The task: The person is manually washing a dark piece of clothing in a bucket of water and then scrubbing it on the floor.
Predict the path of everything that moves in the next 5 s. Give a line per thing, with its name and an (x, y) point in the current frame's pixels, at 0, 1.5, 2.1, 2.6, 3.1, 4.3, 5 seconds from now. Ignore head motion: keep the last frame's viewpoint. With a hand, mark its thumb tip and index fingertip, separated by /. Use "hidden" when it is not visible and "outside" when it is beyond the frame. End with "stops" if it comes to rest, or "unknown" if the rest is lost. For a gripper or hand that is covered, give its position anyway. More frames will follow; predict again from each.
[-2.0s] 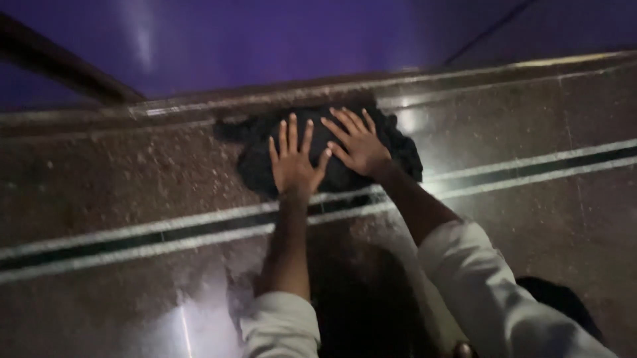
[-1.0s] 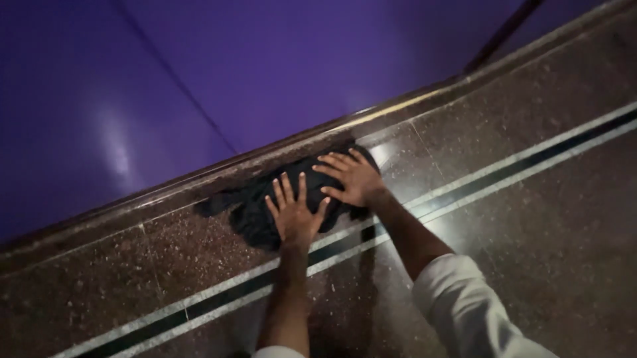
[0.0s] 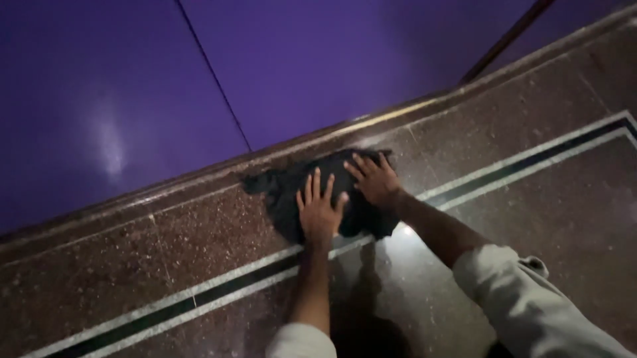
dark cloth: (330, 194) (332, 147) (232, 190) (342, 158) (335, 171) (367, 170) (426, 262)
left hand: (350, 200)/(333, 175) (308, 171)/(318, 142) (220, 201)/(182, 192) (340, 184)/(331, 159) (281, 184)/(279, 187) (383, 194)/(359, 166) (436, 299)/(419, 248)
right hand: (356, 185)/(346, 161) (346, 154)/(352, 131) (250, 201)/(225, 177) (358, 158)/(372, 144) (326, 173)/(337, 162) (383, 192)/(382, 158) (428, 286)/(437, 248)

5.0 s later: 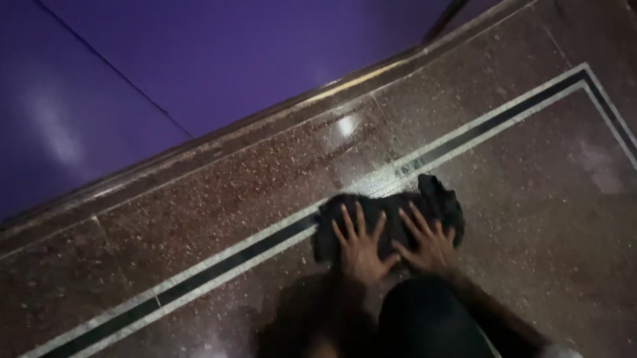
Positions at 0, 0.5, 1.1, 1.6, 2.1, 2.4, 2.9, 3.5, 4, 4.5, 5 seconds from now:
dark cloth: (390, 221) (360, 132) (353, 221) (328, 239) (268, 214) (236, 317) outside (92, 340) outside outside outside
left hand: (400, 255)/(382, 208) (369, 156)/(355, 121) (363, 256)/(344, 215) (340, 281)/(313, 239) (279, 241)/(249, 209) outside/(222, 321) outside outside/(60, 357) outside outside outside
right hand: (394, 243)/(400, 207) (362, 141)/(372, 108) (358, 243)/(365, 208) (331, 255)/(325, 219) (274, 229)/(270, 195) (254, 343)/(240, 313) outside (105, 349)/(83, 321) outside outside outside

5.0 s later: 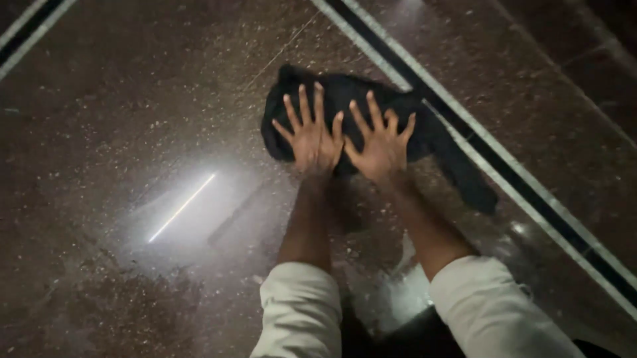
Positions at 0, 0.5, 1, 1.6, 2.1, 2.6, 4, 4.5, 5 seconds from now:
dark cloth: (350, 121) (343, 85) (333, 178) (455, 309) (546, 244) (465, 137) (574, 248) (578, 335) (527, 335)
left hand: (340, 113)/(318, 86) (331, 77)/(310, 49) (329, 190)/(299, 161) (470, 330)/(440, 301) (551, 254)/(557, 215) (462, 140)/(463, 102) (576, 267)/(580, 234) (564, 350)/(593, 321) (522, 348)/(533, 318)
right hand: (345, 141)/(352, 103) (340, 102)/(350, 69) (336, 213)/(337, 180) (477, 354)/(482, 318) (528, 267)/(557, 246) (451, 156)/(473, 136) (556, 279)/(592, 264) (532, 348)/(568, 353) outside

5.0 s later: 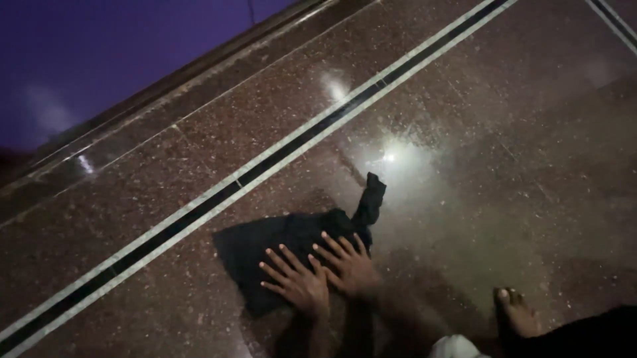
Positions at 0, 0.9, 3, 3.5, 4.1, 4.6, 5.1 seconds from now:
dark cloth: (297, 249) (413, 142) (363, 49) (377, 78) (441, 150) (434, 123) (439, 138)
left hand: (309, 254)/(280, 244) (429, 151)/(400, 135) (373, 45)/(355, 32) (397, 88)/(375, 74) (456, 162)/(437, 144) (445, 135)/(427, 118) (450, 154)/(429, 137)
right hand: (325, 266)/(319, 242) (427, 153)/(423, 128) unknown

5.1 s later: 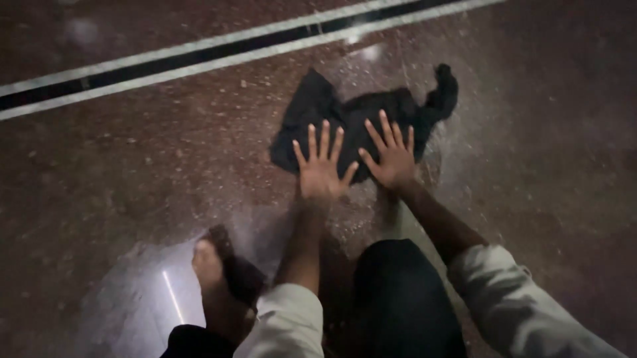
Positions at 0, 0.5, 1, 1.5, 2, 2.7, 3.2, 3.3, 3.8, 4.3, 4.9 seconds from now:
dark cloth: (356, 134) (361, 148) (379, 166) (362, 201) (319, 218) (310, 240) (355, 202) (361, 196) (381, 245) (345, 292) (200, 333)
left hand: (357, 162)/(340, 127) (359, 180)/(342, 143) (356, 195)/(356, 155) (331, 224)/(341, 182) (298, 242)/(286, 202) (315, 261)/(288, 231) (362, 221)/(342, 192) (368, 213)/(349, 185) (385, 273)/(374, 241) (327, 320)/(331, 289) outside/(162, 327)
right hand: (361, 151)/(369, 121) (366, 168)/(375, 139) (369, 196)/(399, 164) (334, 222)/(364, 195) (297, 248)/(312, 220) (316, 265)/(327, 238) (365, 221)/(376, 196) (371, 211)/(381, 186) (389, 267)/(406, 245) (339, 306)/(364, 289) (200, 354)/(211, 330)

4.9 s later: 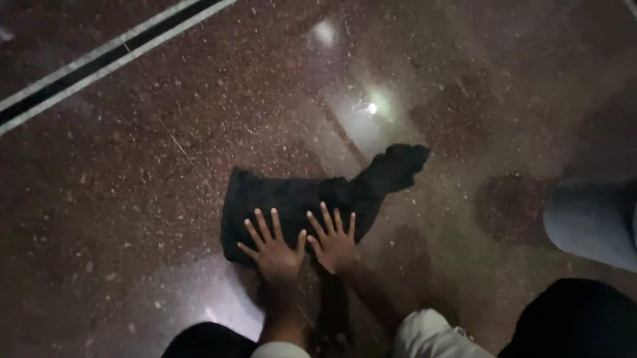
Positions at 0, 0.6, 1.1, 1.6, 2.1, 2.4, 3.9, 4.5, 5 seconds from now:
dark cloth: (307, 209) (361, 215) (477, 159) (419, 208) (308, 290) (305, 297) (263, 292) outside outside
left hand: (305, 230)/(274, 208) (379, 222)/(345, 217) (476, 175)/(463, 149) (409, 227)/(395, 199) (312, 320)/(280, 321) (309, 321)/(269, 323) (265, 330)/(238, 303) outside outside
right hand: (311, 234)/(313, 209) (381, 225)/(376, 198) (473, 182)/(487, 156) (408, 218)/(422, 200) (308, 306)/(297, 280) (309, 312)/(297, 290) (275, 309)/(280, 285) outside/(129, 357) outside

